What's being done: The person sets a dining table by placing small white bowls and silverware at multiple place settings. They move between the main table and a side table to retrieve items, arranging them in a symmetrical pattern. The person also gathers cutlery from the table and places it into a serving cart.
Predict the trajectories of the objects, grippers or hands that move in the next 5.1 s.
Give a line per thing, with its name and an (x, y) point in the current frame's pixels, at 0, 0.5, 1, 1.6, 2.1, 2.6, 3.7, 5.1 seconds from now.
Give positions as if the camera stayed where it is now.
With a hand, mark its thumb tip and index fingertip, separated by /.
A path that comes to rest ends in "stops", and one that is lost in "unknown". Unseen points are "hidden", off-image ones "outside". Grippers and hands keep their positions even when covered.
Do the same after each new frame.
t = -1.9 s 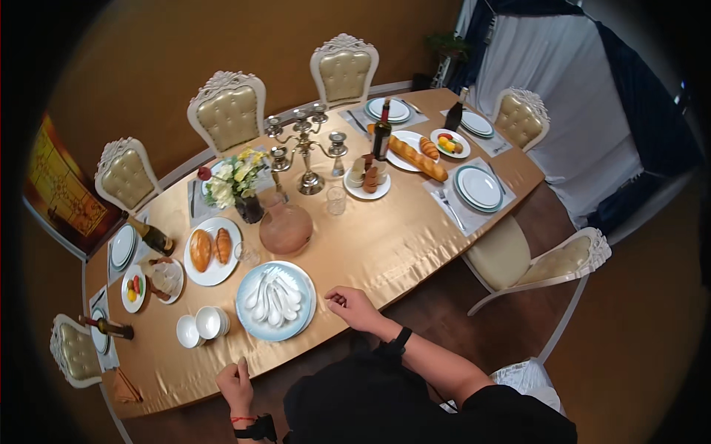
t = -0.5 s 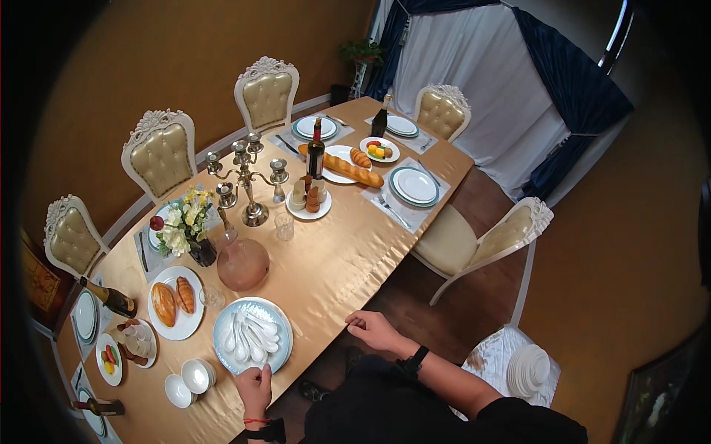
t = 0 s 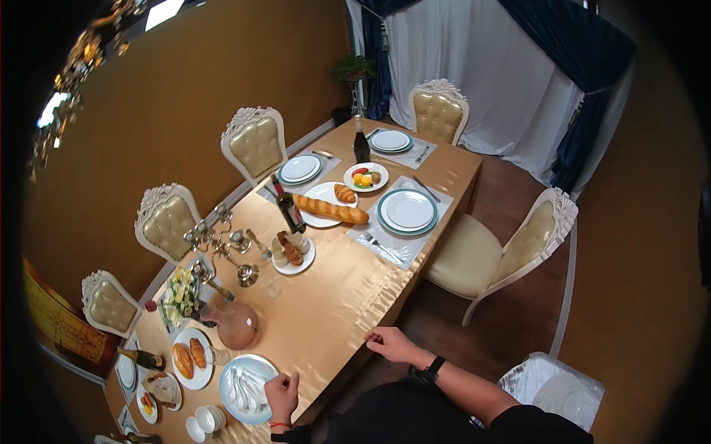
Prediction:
silver fork: (381, 246) (381, 246) (381, 246) (394, 241) (415, 207) (446, 203) hidden (437, 167)
silver table knife: (425, 188) (425, 188) (425, 188) (424, 188) (430, 186) (462, 190) (532, 139) (438, 158)
left hand: (297, 374)/(291, 385) (384, 283)/(375, 289) (384, 260)/(379, 262) (400, 248)/(392, 248) (417, 209)/(422, 213) (448, 204)/(459, 206) (525, 144)/(530, 147) (433, 162)/(434, 163)
right hand: (369, 343)/(368, 338) (450, 283)/(449, 281) (460, 233)/(460, 232) (435, 209)/(440, 206) (438, 207)/(442, 206) (477, 213)/(476, 213) (541, 156)/(536, 153) (442, 155)/(435, 156)

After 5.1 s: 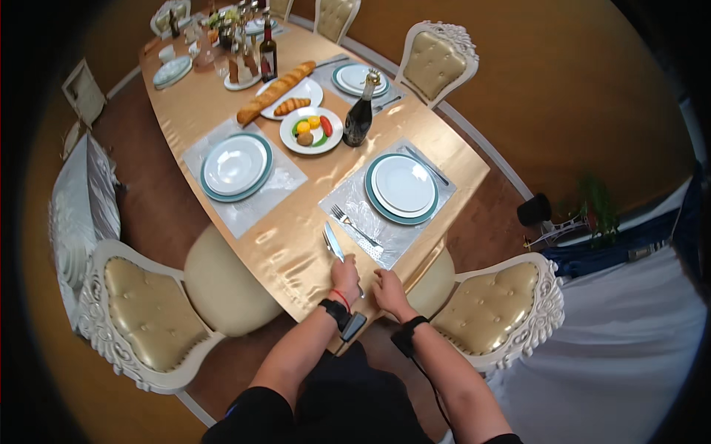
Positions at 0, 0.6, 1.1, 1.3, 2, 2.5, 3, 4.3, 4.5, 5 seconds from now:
silver fork: (388, 102) (388, 102) (388, 102) (388, 102) (388, 102) (388, 102) (388, 102) (386, 110) (399, 111) (448, 94)
bunch of silver cutlery: hidden (344, 239) (389, 270) (494, 284) (581, 218) (537, 189) (453, 192) (404, 135) (410, 138) (435, 113)
left hand: (354, 256)/(355, 260) (363, 243)/(357, 245) (398, 264)/(413, 270) (501, 270)/(510, 275) (581, 221)/(582, 230) (535, 187)/(538, 191) (463, 190)/(457, 196) (403, 132)/(410, 132) (408, 135)/(414, 133) (435, 106)/(437, 107)
right hand: (376, 283)/(380, 272) (374, 263)/(375, 262) (429, 289)/(423, 277) (520, 301)/(519, 292) (588, 247)/(585, 242) (551, 205)/(547, 206) (493, 191)/(487, 190) (387, 120)/(385, 118) (400, 124)/(399, 124) (449, 109)/(445, 108)

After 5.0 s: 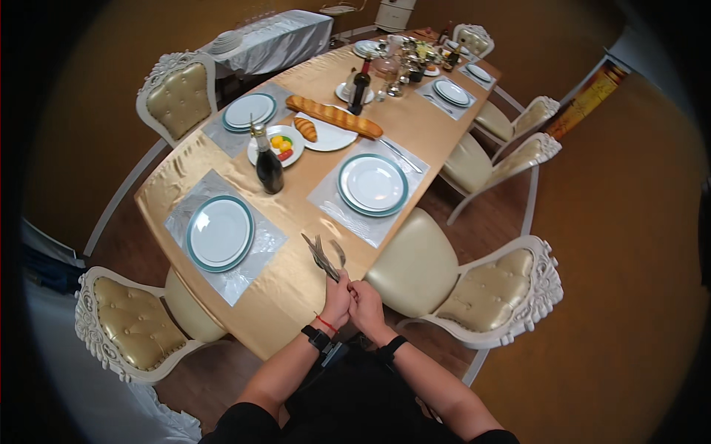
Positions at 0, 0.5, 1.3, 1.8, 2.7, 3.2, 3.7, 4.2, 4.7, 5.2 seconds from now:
silver table knife: (401, 154) (401, 154) (401, 154) (401, 154) (401, 154) (390, 155) (412, 139) hidden hidden hidden
bunch of silver cutlery: (328, 266) (460, 259) (564, 210) (515, 169) (403, 159) (388, 167) (407, 144) (417, 119) (419, 116) (433, 116)
left hand: (343, 267)/(348, 273) (471, 271)/(480, 282) (573, 220)/(572, 236) (519, 169)/(523, 175) (414, 167)/(408, 172) (401, 175)/(394, 178) (418, 147)/(419, 154) (426, 119)/(428, 127) (425, 116)/(428, 123) (445, 116)/(448, 120)
right hand: (349, 293)/(350, 287) (468, 300)/(471, 288) (565, 235)/(561, 228) (532, 181)/(530, 187) (439, 168)/(431, 164) (424, 154)/(419, 153) (435, 118)/(434, 110) (433, 118)/(431, 117) (438, 124)/(433, 122) (449, 124)/(444, 130)

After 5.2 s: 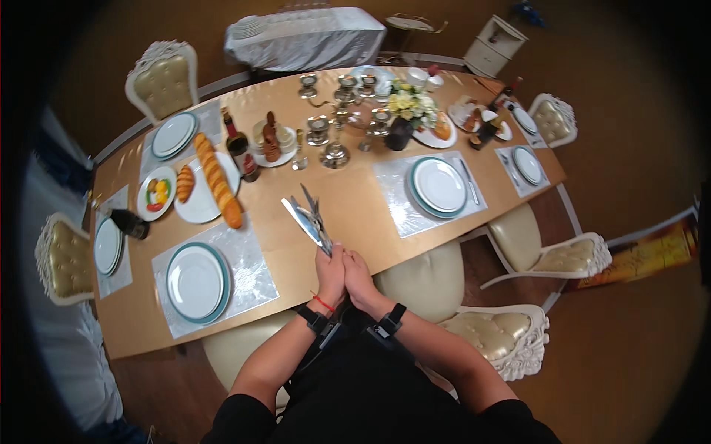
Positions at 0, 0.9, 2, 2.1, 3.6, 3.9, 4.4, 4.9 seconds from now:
silver table knife: (470, 182) (470, 182) (470, 182) (470, 182) (466, 175) (490, 166) hidden hidden
silver fork: (510, 169) (510, 169) (510, 169) (510, 169) (505, 167) (500, 170) (521, 159) hidden
bunch of silver cutlery: (317, 231) (474, 269) (530, 235) (524, 232) (456, 183) (480, 174) (509, 161) (519, 162)
left hand: (335, 241)/(339, 248) (472, 273)/(472, 279) (533, 245)/(529, 251) (528, 237)/(523, 245) (465, 193)/(459, 196) (487, 180)/(486, 186) (515, 169)/(513, 176) (527, 171)/(525, 175)
right hand: (342, 253)/(333, 257) (486, 306)/(484, 294) (540, 262)/(536, 251) (536, 254)/(531, 244) (505, 185)/(502, 180) (502, 187)/(502, 187) (519, 175)/(517, 176) (534, 182)/(535, 179)

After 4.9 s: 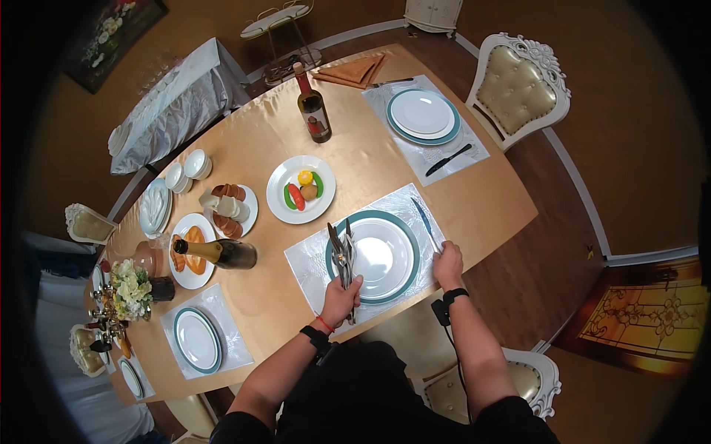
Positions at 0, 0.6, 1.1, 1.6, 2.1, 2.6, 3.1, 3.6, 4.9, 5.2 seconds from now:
silver table knife: (428, 226) (365, 271) hidden hidden hidden hidden hidden hidden hidden hidden
silver table knife: (449, 159) (449, 159) (449, 159) (449, 159) (449, 159) (449, 159) (449, 159) (449, 159) (488, 189) hidden
bunch of silver cutlery: (343, 261) (348, 271) (347, 370) outside outside (625, 362) (614, 248) (541, 188) (502, 201) (521, 191)
left hand: (359, 277)/(356, 286) (365, 284)/(362, 290) (359, 387)/(362, 386) outside outside (615, 375)/(618, 364) (609, 272)/(606, 260) (553, 207)/(552, 208) (503, 187)/(506, 190) (525, 182)/(528, 179)
right hand: (438, 253)/(443, 244) (363, 308)/(368, 306) (336, 391)/(338, 391) outside outside (619, 362)/(618, 360) (607, 260)/(605, 260) (547, 202)/(543, 206) (485, 174)/(486, 181) (540, 183)/(527, 182)

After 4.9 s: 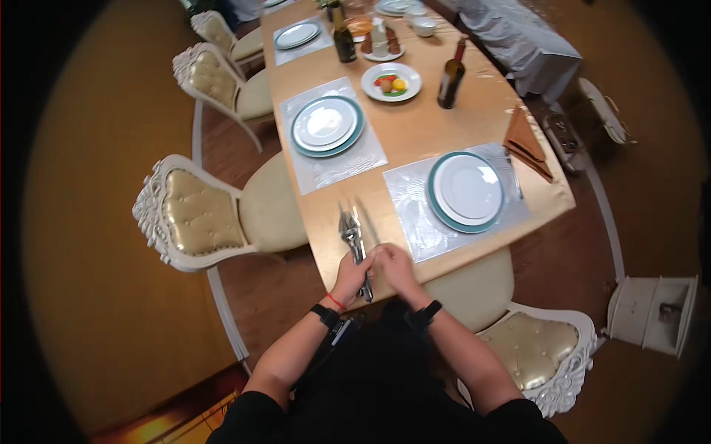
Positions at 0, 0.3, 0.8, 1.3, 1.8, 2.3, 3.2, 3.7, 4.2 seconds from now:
silver fork: (514, 174) (514, 174) (514, 174) (514, 174) (514, 174) (514, 174) (500, 176) (563, 141) hidden
bunch of silver cutlery: (355, 244) (362, 272) (457, 362) (584, 394) (639, 332) (623, 250) (580, 158) (564, 127) (564, 103)
left hand: (371, 251)/(369, 259) (374, 286)/(379, 295) (455, 384)/(455, 380) (570, 418)/(570, 409) (633, 353)/(630, 344) (628, 268)/(620, 267) (491, 195)/(484, 195) (552, 157)/(550, 160) (572, 107)/(569, 118)
right hand: (395, 242)/(389, 247) (370, 309)/(375, 292) (424, 404)/(437, 374) (543, 412)/(544, 408) (618, 346)/(616, 345) (612, 270)/(613, 274) (588, 179)/(589, 183) (572, 144)/(573, 146) (580, 118)/(577, 119)

